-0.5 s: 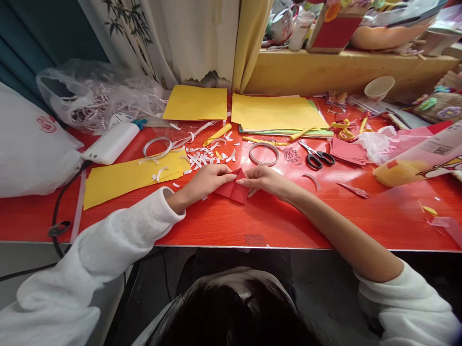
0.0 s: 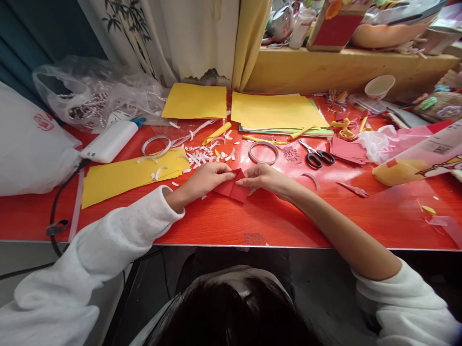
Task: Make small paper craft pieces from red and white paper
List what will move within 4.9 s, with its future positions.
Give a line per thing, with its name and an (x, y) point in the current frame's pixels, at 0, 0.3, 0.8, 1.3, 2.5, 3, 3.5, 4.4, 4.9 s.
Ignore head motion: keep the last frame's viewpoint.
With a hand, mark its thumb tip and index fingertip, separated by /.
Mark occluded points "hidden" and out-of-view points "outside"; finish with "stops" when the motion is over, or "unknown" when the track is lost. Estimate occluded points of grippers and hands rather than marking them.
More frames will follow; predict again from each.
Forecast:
right hand: (236, 184)/(245, 188) (235, 185)/(243, 189) (232, 189)/(241, 192) (235, 172)/(240, 181) (235, 177)/(239, 183) (235, 178)/(256, 181) (232, 181)/(244, 190) (236, 174)/(244, 183) (235, 178)/(245, 186)

